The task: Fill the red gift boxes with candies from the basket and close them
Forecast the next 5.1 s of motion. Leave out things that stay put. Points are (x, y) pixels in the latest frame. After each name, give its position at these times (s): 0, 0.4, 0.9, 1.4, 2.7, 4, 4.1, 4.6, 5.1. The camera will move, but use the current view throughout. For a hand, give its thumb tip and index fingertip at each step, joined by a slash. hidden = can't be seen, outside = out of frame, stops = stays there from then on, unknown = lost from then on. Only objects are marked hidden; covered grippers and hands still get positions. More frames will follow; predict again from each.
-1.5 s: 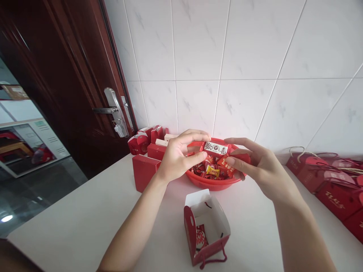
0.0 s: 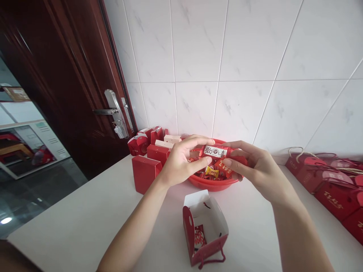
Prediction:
red gift box with cord handle: (205, 230) (205, 230) (205, 230) (205, 230) (205, 230) (209, 229) (209, 229) (207, 221) (208, 219)
red candy with white label: (216, 152) (211, 150) hidden hidden (208, 159) (208, 230) stops
plain red candy packet: (239, 161) (245, 156) (235, 154) (204, 185) (204, 222) hidden hidden hidden hidden
orange-red patterned candy: hidden hidden hidden (197, 147) (220, 160) (216, 210) (213, 214) (206, 215) (206, 215)
left hand: (213, 159)/(217, 145) (210, 156)/(216, 148) (218, 159)/(221, 162) (197, 146)/(198, 149) (211, 164)/(212, 146) (194, 218)/(201, 210) (193, 219)/(203, 209) (191, 212)/(202, 201) (195, 216)/(211, 198)
right hand: (222, 157)/(219, 150) (227, 152)/(227, 147) (220, 150)/(221, 155) (207, 194)/(208, 193) (213, 164)/(214, 162) (215, 212)/(209, 221) (217, 215)/(212, 227) (220, 207)/(212, 213) (224, 200)/(214, 196)

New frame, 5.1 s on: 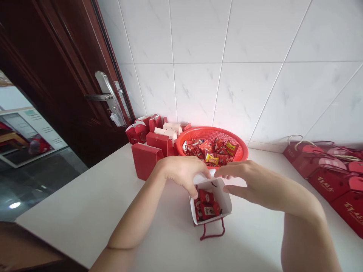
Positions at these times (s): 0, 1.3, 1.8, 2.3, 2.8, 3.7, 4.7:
red gift box with cord handle: (209, 201) (236, 221) (236, 215) (237, 216) (238, 214) (238, 216) (244, 215)
left hand: (196, 199)/(211, 183) (250, 212)/(235, 203) (238, 205)/(230, 205) (242, 200)/(221, 207) (245, 207)/(227, 208) (235, 211)/(230, 191) (241, 217)/(242, 196)
right hand: (225, 184)/(215, 181) (255, 187)/(252, 195) (246, 200)/(243, 185) (245, 204)/(241, 185) (245, 203)/(241, 184) (242, 209)/(233, 202) (247, 196)/(242, 197)

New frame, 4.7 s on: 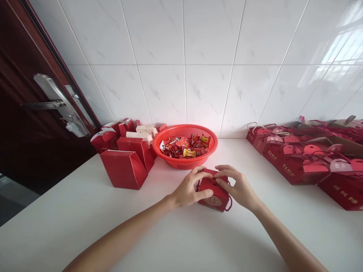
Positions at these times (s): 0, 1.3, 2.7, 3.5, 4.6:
red gift box with cord handle: (214, 191) (210, 182) (216, 184) (217, 183) (227, 182)
left hand: (214, 194)/(214, 178) (207, 181)/(205, 168) (221, 159)/(220, 151) (217, 165)/(216, 150) (226, 178)/(220, 171)
right hand: (217, 177)/(214, 179) (212, 176)/(210, 174) (217, 157)/(217, 162) (220, 162)/(218, 164) (231, 157)/(230, 161)

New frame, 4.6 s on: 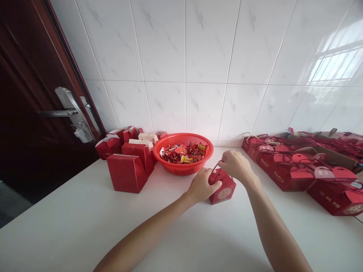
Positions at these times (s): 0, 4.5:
left hand: (221, 182)/(216, 177) (113, 144)/(114, 144)

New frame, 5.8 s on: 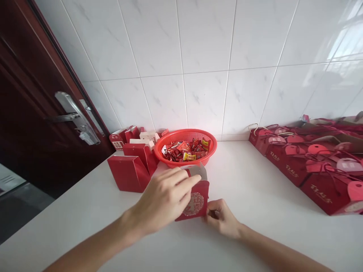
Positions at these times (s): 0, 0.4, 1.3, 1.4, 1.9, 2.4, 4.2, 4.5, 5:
red gift box with cord handle: (192, 196) (191, 186) (189, 191) (189, 189) (187, 192) (193, 190) (189, 188) stops
left hand: (185, 183)/(200, 179) (185, 183)/(198, 179) (184, 175)/(194, 175) (187, 176)/(192, 178) (179, 173)/(174, 183) (187, 187)/(179, 184) (174, 164)/(173, 159) (178, 158)/(176, 156) (186, 141)/(184, 138)
right hand: (201, 222)/(211, 225) (200, 203)/(206, 211) (198, 207)/(201, 205) (202, 204)/(200, 194) (198, 174)/(197, 180) (200, 172)/(196, 171) unknown

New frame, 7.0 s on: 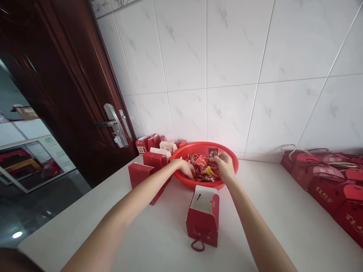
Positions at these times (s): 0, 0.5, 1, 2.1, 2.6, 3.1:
dark red wrapped candy: (214, 153) (220, 152) (222, 152) (220, 153) (218, 153) (215, 151)
small red wrapped candy: hidden hidden hidden (192, 157) (199, 149) (206, 148)
left hand: (192, 179)/(196, 176) (207, 177)/(208, 170) (207, 162)/(206, 154) (190, 168)/(192, 166) (206, 153)/(206, 151) (212, 148)/(213, 146)
right hand: (211, 158)/(217, 158) (217, 156)/(218, 155) (216, 154)/(220, 155) (214, 155)/(217, 156) (215, 154)/(216, 156) (211, 153)/(211, 154)

